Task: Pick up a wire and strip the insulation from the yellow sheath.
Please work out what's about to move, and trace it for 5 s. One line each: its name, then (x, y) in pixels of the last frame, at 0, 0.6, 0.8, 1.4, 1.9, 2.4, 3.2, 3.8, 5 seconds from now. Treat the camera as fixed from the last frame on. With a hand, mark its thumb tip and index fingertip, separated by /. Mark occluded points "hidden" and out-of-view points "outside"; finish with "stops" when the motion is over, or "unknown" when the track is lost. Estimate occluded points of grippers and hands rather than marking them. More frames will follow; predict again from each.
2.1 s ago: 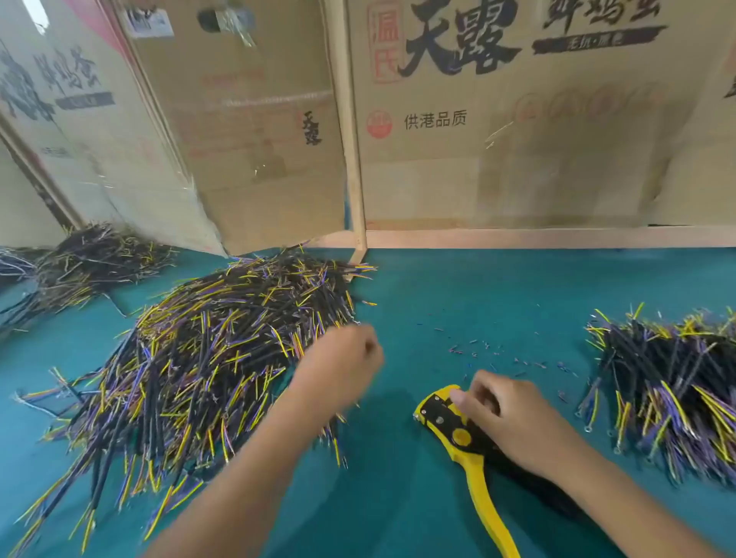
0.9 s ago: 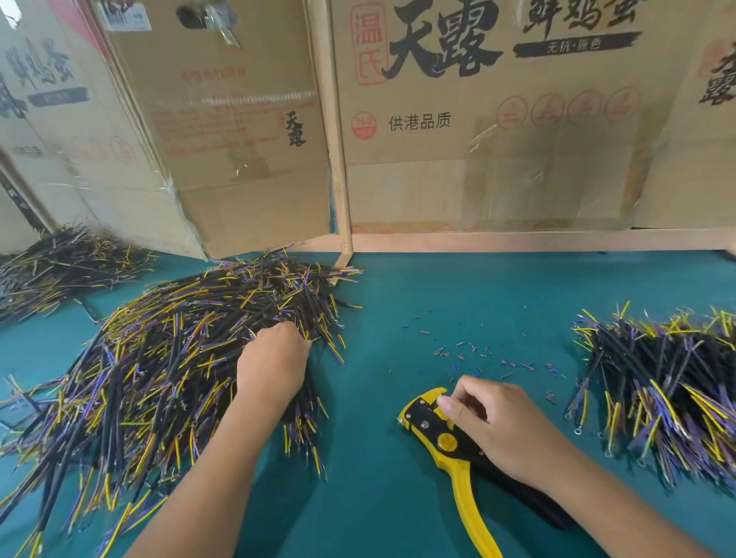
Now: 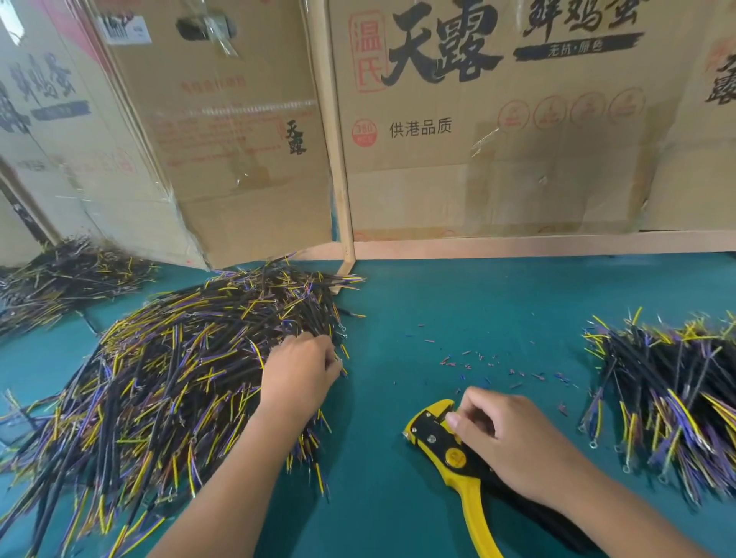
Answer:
black cable with yellow and purple leads: hidden (334, 337) (377, 359) (435, 382) (431, 376) (458, 385) (464, 386) (465, 382) (441, 377)
left hand: (336, 352)/(327, 353) (332, 328)/(334, 332) (383, 340)/(372, 330) (449, 377)/(435, 348) (450, 384)/(449, 369) (469, 382)/(471, 408) (470, 388)/(470, 391) (473, 381)/(467, 393) (446, 374)/(448, 394)
right hand: (447, 415)/(471, 437) (445, 413)/(472, 432) (450, 404)/(473, 425) (434, 429)/(445, 420) (462, 376)/(460, 383) (463, 362)/(472, 374) (465, 383)/(475, 388) (458, 369)/(475, 386) (461, 390)/(455, 395)

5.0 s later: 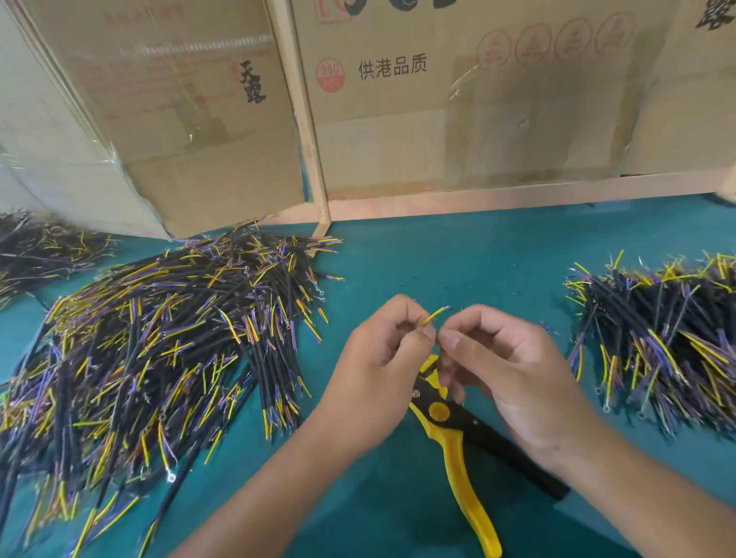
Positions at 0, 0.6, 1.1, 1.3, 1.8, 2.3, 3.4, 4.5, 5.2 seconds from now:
black cable with yellow and purple leads: (421, 331) (424, 329) (429, 328) (431, 329) (440, 349) (438, 347) (432, 346) (391, 383) (373, 333)
left hand: (426, 328)/(429, 348) (434, 323)/(438, 345) (433, 324)/(438, 342) (429, 326)/(434, 342) (437, 332)/(438, 359) (438, 342)/(439, 347) (440, 349)/(439, 343) (437, 378)/(447, 374) (405, 321)/(408, 322)
right hand: (442, 343)/(436, 348) (447, 344)/(447, 349) (450, 338)/(453, 343) (453, 333)/(453, 342) (456, 338)/(452, 342) (455, 338)/(454, 346) (461, 333)/(462, 343) (464, 346)/(461, 355) (410, 462)/(470, 413)

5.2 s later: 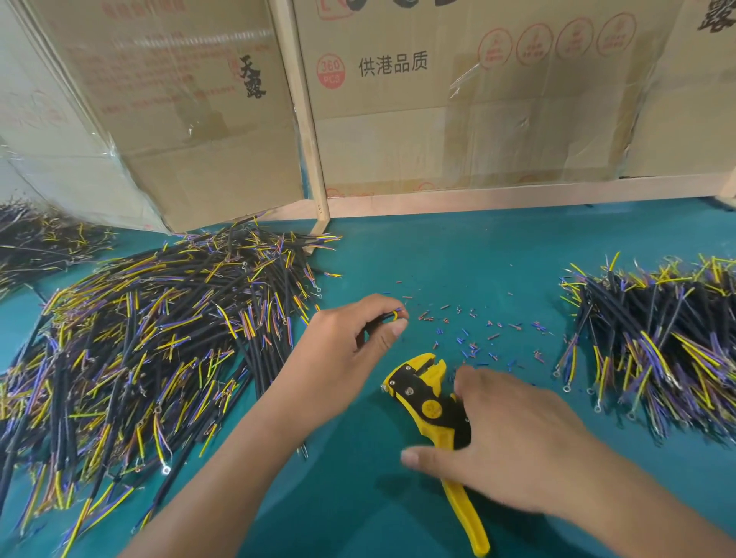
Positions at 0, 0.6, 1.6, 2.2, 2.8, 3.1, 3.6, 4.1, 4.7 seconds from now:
yellow and black wire stripper: (439, 419) (482, 315) (480, 358) (488, 352) (505, 342) (491, 357) stops
black cable with yellow and purple leads: (368, 330) (353, 311) (364, 327) (371, 329) (361, 328) (366, 341) (367, 341) (369, 347) (369, 339)
left hand: (400, 320)/(403, 321) (376, 301)/(380, 306) (399, 312)/(403, 312) (406, 321)/(408, 324) (396, 314)/(402, 314) (403, 325)/(410, 324) (403, 327)/(408, 327) (408, 333)/(414, 334) (405, 329)/(404, 335)
right hand: (402, 459)/(463, 412) (487, 335)/(450, 337) (448, 389)/(446, 392) (441, 371)/(470, 403) (471, 358)/(474, 383) (466, 383)/(460, 389) (470, 384)/(463, 395) stops

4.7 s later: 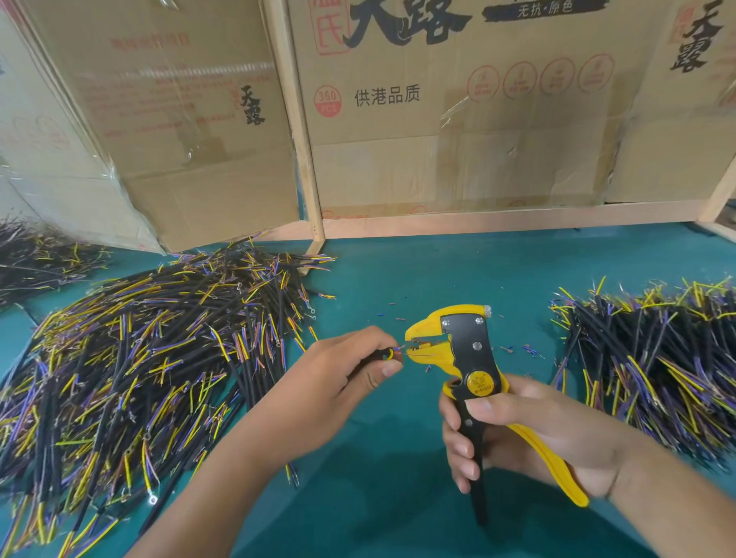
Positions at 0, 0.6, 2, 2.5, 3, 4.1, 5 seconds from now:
yellow and black wire stripper: (482, 390) (482, 393) (514, 349) (481, 367) (484, 366) stops
black cable with yellow and purple leads: (361, 365) (366, 366) (360, 364) (366, 368) (355, 368) (327, 355) (516, 311)
left hand: (396, 355)/(395, 360) (398, 357)/(396, 364) (395, 358)/(393, 359) (384, 384)/(405, 359) (399, 376)/(382, 388) (302, 295)/(343, 318) (509, 270)/(505, 292)
right hand: (459, 411)/(451, 426) (457, 418)/(454, 430) (476, 358)/(496, 392) (451, 372)/(453, 397) (455, 365)/(450, 391) (455, 366)/(457, 390) (456, 371)/(460, 391)

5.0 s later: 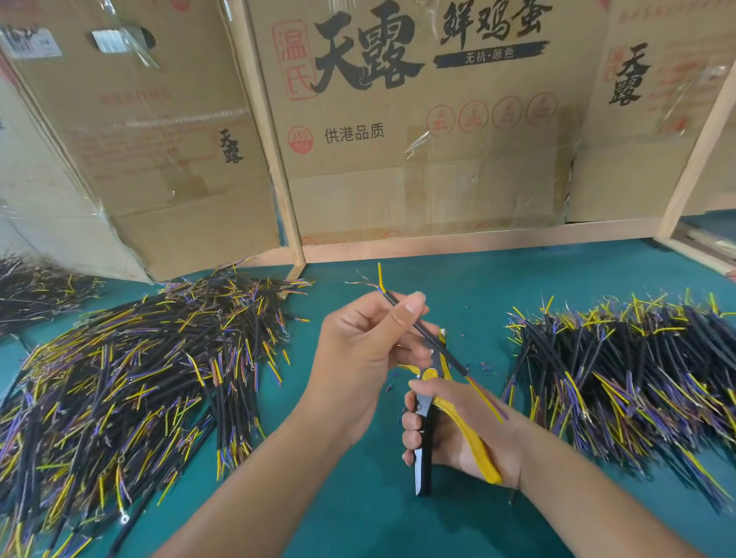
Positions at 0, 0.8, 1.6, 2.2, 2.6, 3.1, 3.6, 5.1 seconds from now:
yellow and black wire stripper: (430, 384) (433, 414) (430, 388) stops
black cable with yellow and purple leads: hidden hidden hidden (305, 347) (325, 348) (312, 375) (318, 387) (312, 380)
left hand: (422, 304)/(425, 322) (549, 284)/(540, 314) (272, 355)/(269, 340) (298, 358)/(309, 350) (327, 358)/(332, 352) (329, 349)/(302, 381) (334, 342)/(338, 372) (322, 349)/(322, 358)
right hand: (401, 391)/(407, 409) (419, 406)/(420, 411) (402, 387)/(407, 413) stops

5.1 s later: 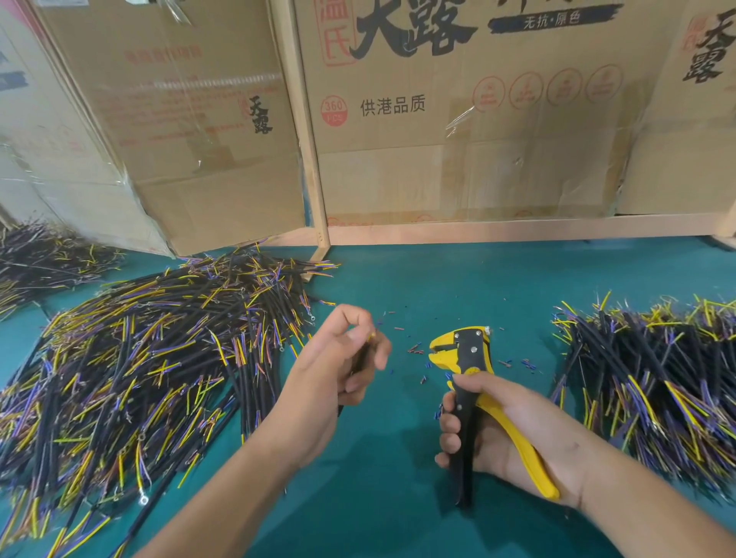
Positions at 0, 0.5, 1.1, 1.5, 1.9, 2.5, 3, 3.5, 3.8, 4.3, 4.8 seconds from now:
yellow and black wire stripper: (474, 382) (474, 382) (473, 381) (473, 382) (473, 381) (478, 386) (472, 402) (465, 410) (465, 406) (466, 407) (470, 396)
black cable with yellow and purple leads: (354, 366) (355, 360) (345, 347) (350, 357) (353, 357) (360, 361) (362, 364) stops
left hand: (368, 333)/(366, 343) (378, 357)/(375, 346) (364, 339)/(354, 336) (377, 344)/(371, 348) (381, 354)/(379, 348) (379, 360)/(388, 356) (382, 361)/(391, 358) (386, 362)/(392, 358) stops
right hand: (443, 385)/(441, 414) (443, 386)/(441, 415) (443, 384)/(441, 414) (444, 384)/(441, 413) (444, 386)/(442, 415) (449, 399)/(445, 418) (446, 420)/(441, 435) (434, 432)/(436, 446) (432, 425)/(437, 444) (431, 425)/(440, 447) (425, 408)/(458, 440)

